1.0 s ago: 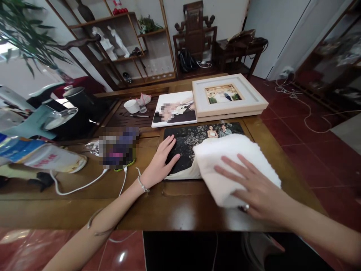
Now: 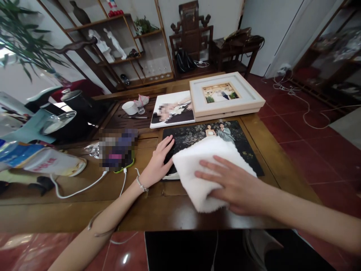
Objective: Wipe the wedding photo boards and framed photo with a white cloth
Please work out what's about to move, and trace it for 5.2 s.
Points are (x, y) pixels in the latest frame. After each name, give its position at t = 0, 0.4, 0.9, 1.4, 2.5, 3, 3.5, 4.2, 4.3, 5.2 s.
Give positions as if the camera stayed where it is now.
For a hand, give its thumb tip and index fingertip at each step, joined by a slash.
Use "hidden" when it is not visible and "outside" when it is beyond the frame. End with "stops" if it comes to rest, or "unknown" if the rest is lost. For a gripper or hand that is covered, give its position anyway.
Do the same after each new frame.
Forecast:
white cloth: (212, 170) (221, 131) (214, 154) (216, 151) (216, 181) (199, 132) (212, 175) (196, 151) (196, 164) (179, 129)
left hand: (176, 155)/(178, 139) (177, 155)/(177, 137) (176, 155)/(177, 139) (175, 154)/(177, 139) (172, 152)/(176, 139) (172, 153)/(177, 140) (172, 153)/(176, 139) (167, 148)/(170, 133) (167, 148)/(171, 133) (174, 154)/(180, 143)
right hand: (222, 199)/(205, 196) (223, 149)/(209, 143) (222, 178)/(205, 174) (217, 174)/(202, 169) (209, 209)/(205, 203) (197, 150)/(183, 143) (204, 209)/(192, 194) (190, 174)/(179, 169) (193, 194)/(183, 188) (172, 138)/(166, 141)

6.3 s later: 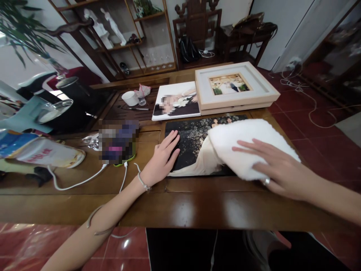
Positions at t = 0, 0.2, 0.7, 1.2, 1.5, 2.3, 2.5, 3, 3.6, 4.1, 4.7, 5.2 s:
white cloth: (252, 148) (252, 119) (259, 172) (248, 121) (252, 146) (241, 129) (243, 156) (234, 137) (229, 162) (227, 140) (221, 161) (220, 148)
right hand: (261, 173)/(248, 177) (256, 134)/(246, 135) (271, 205)/(277, 216) (250, 139)/(237, 136) (255, 174)/(244, 174) (240, 151)/(228, 147) (245, 183)/(236, 185) (235, 159)/(220, 154) (235, 190)/(226, 188) (226, 163)/(213, 157) (226, 190)/(216, 185) (220, 177)/(208, 168)

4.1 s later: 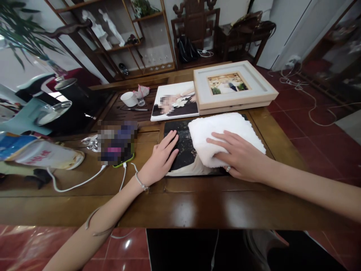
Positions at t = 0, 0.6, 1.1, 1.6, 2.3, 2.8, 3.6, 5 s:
white cloth: (225, 139) (220, 161) (218, 147) (217, 166) (209, 122) (193, 130) (198, 126) (239, 135)
left hand: (178, 150)/(182, 136) (178, 150)/(182, 136) (178, 150)/(181, 136) (175, 151)/(181, 136) (177, 150)/(181, 136) (177, 151)/(182, 145) (168, 141)/(171, 130) (184, 156)/(183, 137)
right hand: (225, 162)/(212, 157) (225, 190)/(215, 185) (219, 176)/(206, 168) (218, 196)/(213, 192) (202, 135)/(195, 132) (191, 144)/(182, 143) (190, 140)/(182, 135) (240, 157)/(227, 153)

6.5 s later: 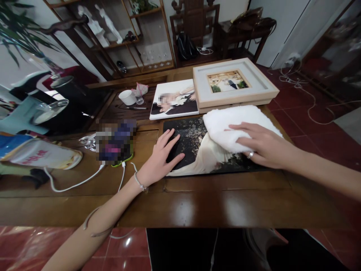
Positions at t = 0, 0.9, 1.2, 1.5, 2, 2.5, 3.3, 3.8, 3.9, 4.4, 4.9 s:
white cloth: (240, 128) (243, 148) (237, 130) (237, 131) (230, 152) (230, 125) (217, 133) (219, 157) (219, 158) (213, 128) (212, 154)
right hand: (246, 148)/(233, 146) (248, 174)/(240, 176) (240, 151)/(229, 150) (238, 154)/(229, 152) (237, 179)/(223, 175) (229, 144)/(219, 140) (219, 155)/(206, 149) (220, 185)/(206, 179) (220, 188)/(206, 181) (212, 150)/(200, 144) (215, 183)/(202, 175)

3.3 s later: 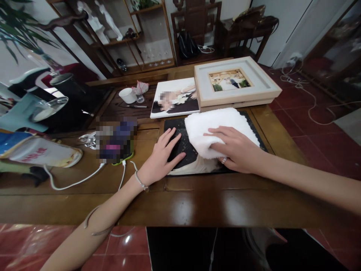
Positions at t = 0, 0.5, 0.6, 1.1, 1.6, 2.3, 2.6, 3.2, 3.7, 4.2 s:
white cloth: (219, 132) (220, 156) (220, 157) (215, 127) (214, 153) (205, 145) (210, 157) (205, 143) (212, 149) (211, 140)
right hand: (221, 155)/(207, 149) (221, 185)/(207, 178) (221, 188)/(207, 181) (213, 149)/(201, 143) (217, 182)/(203, 175) (204, 171)/(194, 165) (214, 187)/(202, 179) (203, 169)/(192, 163) (218, 176)/(204, 169) (212, 165)/(200, 159)

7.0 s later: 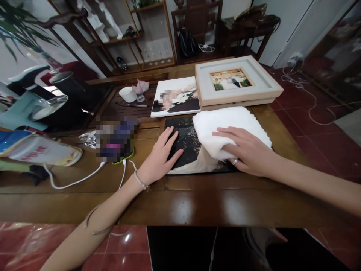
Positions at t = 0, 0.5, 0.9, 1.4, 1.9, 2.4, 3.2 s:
white cloth: (230, 132) (226, 148) (230, 132) (227, 149) (227, 140) (226, 152) (225, 152)
right hand: (231, 155)/(220, 151) (232, 176)/(216, 170) (230, 155)/(221, 152) (232, 179)/(220, 175) (226, 165)/(216, 162) (229, 182)/(217, 179) (229, 182)/(217, 178)

